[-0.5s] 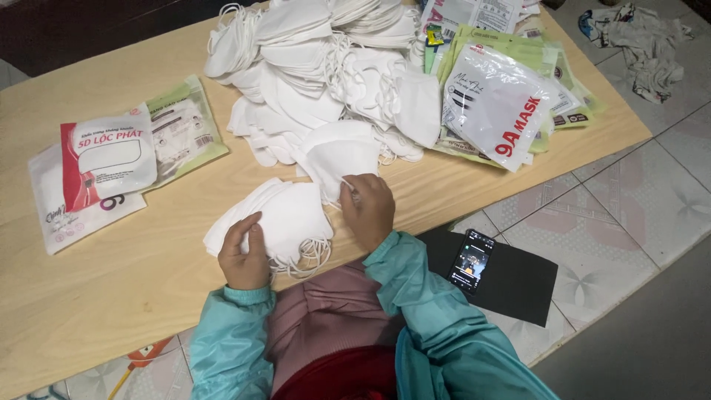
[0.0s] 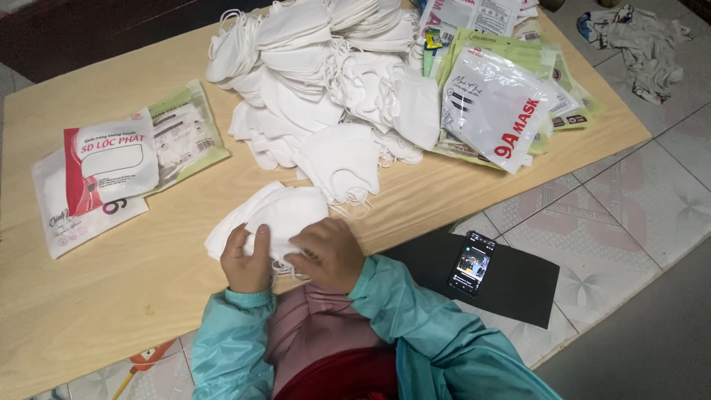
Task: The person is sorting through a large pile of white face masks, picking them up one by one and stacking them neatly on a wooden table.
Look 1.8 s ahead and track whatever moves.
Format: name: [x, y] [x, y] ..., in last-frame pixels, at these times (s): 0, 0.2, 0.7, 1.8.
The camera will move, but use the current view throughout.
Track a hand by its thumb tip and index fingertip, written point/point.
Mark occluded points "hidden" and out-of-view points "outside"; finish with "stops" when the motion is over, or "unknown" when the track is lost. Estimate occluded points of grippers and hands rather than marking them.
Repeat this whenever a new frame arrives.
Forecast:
white face mask: [341, 159] [341, 159] [341, 165] [291, 220]
right hand: [294, 249]/[291, 239] [327, 204]/[328, 191] [343, 195]/[342, 187] [348, 190]/[346, 186]

